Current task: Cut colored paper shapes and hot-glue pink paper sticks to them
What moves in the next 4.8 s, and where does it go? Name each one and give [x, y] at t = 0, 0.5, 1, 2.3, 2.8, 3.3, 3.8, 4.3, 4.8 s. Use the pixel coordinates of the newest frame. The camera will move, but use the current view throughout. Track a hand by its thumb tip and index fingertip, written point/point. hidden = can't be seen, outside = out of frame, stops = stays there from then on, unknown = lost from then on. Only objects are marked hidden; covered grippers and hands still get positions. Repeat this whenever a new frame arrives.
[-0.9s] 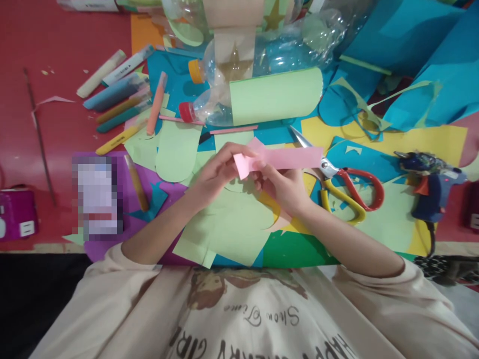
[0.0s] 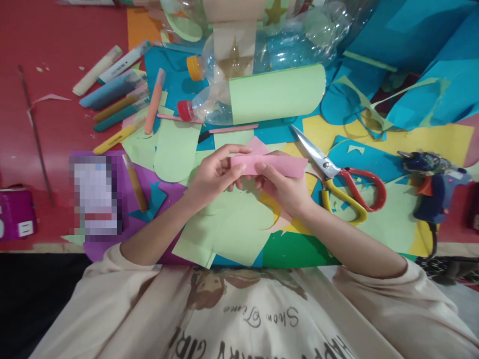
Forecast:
pink paper strip: [268, 166] [266, 164] [266, 165] [272, 162] [271, 164] [272, 166] [270, 168] [257, 164] [246, 180]
left hand: [249, 166]/[252, 153] [248, 165]/[248, 155] [247, 162]/[249, 155] [242, 156]/[238, 154] [233, 160]/[228, 163] [249, 165]/[231, 188] [249, 170]/[240, 188] [243, 167]/[238, 183] [253, 170]/[239, 191]
right hand: [256, 162]/[258, 171] [255, 163]/[260, 171] [255, 162]/[258, 174] [261, 157]/[269, 165] [260, 161]/[268, 169] [264, 162]/[271, 170] [259, 164]/[267, 174] [266, 171]/[268, 172] [256, 174]/[257, 175]

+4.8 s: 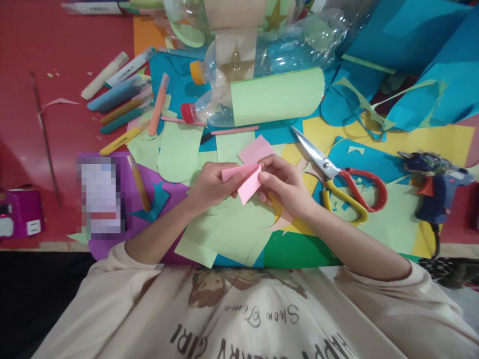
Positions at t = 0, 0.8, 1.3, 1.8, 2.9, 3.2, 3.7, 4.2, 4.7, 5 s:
pink paper strip: [248, 179] [252, 171] [252, 168] [251, 167] [249, 163] [250, 163] [252, 168] [253, 167] [258, 167] [263, 165]
left hand: [254, 170]/[240, 191] [246, 173]/[249, 157] [250, 169]/[248, 159] [248, 166]/[248, 159] [241, 157]/[246, 153] [241, 157]/[245, 152] [243, 166]/[249, 159] [245, 166]/[242, 160] [240, 179]/[251, 177] [254, 190]/[260, 187]
right hand: [257, 174]/[258, 175] [262, 166]/[267, 176] [265, 163]/[268, 169] [266, 162]/[271, 169] [263, 164]/[266, 174] [262, 164]/[267, 174] [265, 163]/[266, 168] [269, 160]/[272, 168] [267, 165]/[263, 171] [266, 169]/[263, 175]

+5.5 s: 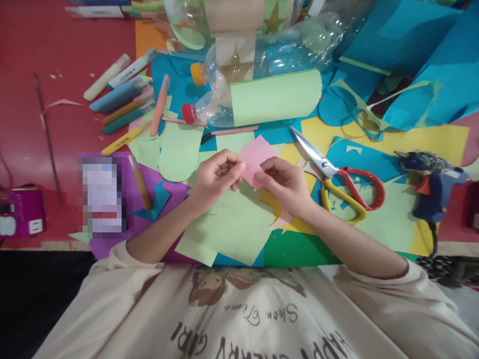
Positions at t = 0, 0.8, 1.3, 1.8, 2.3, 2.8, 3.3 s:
pink paper strip: [252, 173] [251, 165] [249, 167] [247, 169] [254, 181] [256, 166] [255, 163]
left hand: [247, 167]/[243, 173] [244, 158]/[241, 165] [244, 158]/[238, 166] [247, 164]/[248, 180] [249, 183]/[271, 169] [255, 182]/[257, 156] [259, 173]/[241, 191]
right hand: [255, 174]/[259, 181] [261, 164]/[264, 167] [262, 164]/[266, 170] [259, 180]/[261, 178] [273, 201]/[269, 209] [258, 175]/[265, 185] [264, 168]/[265, 179]

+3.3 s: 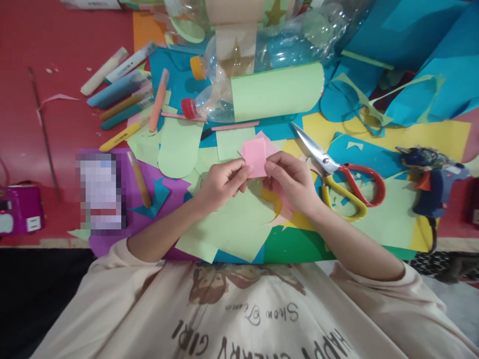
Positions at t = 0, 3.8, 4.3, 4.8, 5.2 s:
red and yellow scissors: [327, 163] [279, 208] [285, 206] [341, 163] [338, 161]
pink paper strip: [255, 159] [238, 161] [239, 161] [245, 169] [257, 185]
left hand: [260, 168]/[241, 188] [247, 175]/[245, 188] [249, 176]/[245, 189] [259, 183]/[247, 194] [271, 200]/[250, 214]
right hand: [264, 164]/[266, 175] [297, 233]/[271, 225] [294, 229]/[278, 217] [340, 184]/[344, 163] [287, 180]/[275, 164]

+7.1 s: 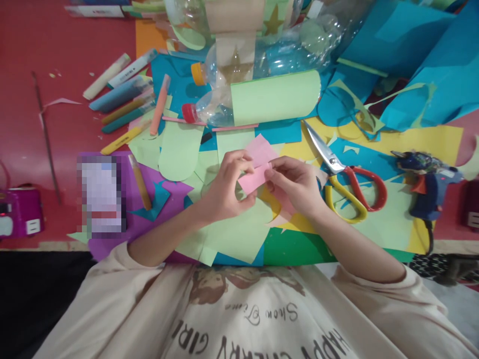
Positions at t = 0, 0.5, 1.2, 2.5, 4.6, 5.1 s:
left hand: [254, 188]/[253, 176] [262, 182]/[267, 183] [268, 189]/[270, 200] [262, 182]/[266, 193] [254, 176]/[256, 191] [254, 176]/[255, 191]
right hand: [263, 171]/[265, 172] [263, 170]/[268, 173] [262, 174]/[267, 179] [338, 171]/[337, 164] unknown

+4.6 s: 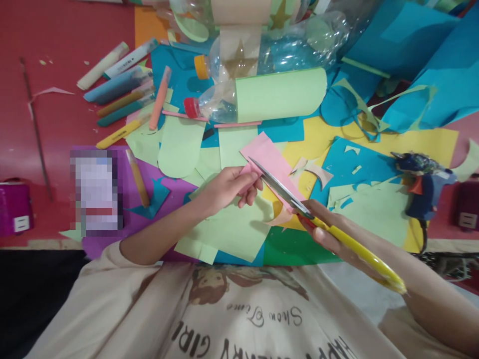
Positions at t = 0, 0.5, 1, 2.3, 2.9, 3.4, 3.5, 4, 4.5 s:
red and yellow scissors: hidden hidden hidden [300, 209] [344, 161] stops
pink paper strip: [250, 177] [248, 178] [248, 178] [248, 181] [246, 171] [253, 176] [254, 175] [260, 158] [259, 157]
left hand: [257, 174]/[259, 189] [256, 174]/[257, 189] [257, 174]/[260, 191] [256, 172]/[260, 195] [254, 167]/[263, 171] [261, 169]/[275, 157] [260, 170]/[273, 159] [262, 175]/[251, 183] [258, 173]/[250, 184]

